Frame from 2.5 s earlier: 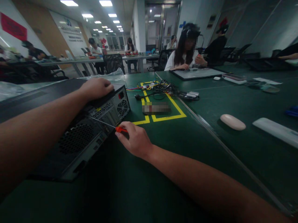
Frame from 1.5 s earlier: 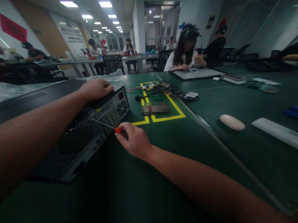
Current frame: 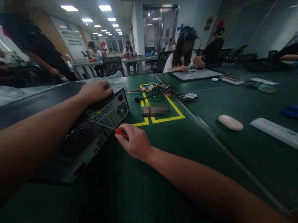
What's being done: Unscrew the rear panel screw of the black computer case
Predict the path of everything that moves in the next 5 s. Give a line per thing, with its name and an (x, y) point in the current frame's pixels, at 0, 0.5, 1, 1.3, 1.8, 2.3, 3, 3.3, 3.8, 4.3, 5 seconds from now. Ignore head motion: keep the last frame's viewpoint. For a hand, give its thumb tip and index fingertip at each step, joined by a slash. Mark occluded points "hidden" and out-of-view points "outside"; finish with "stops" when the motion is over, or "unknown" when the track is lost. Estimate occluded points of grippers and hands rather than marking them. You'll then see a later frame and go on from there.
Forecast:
left hand: (113, 89)/(109, 91) (113, 90)/(114, 88) stops

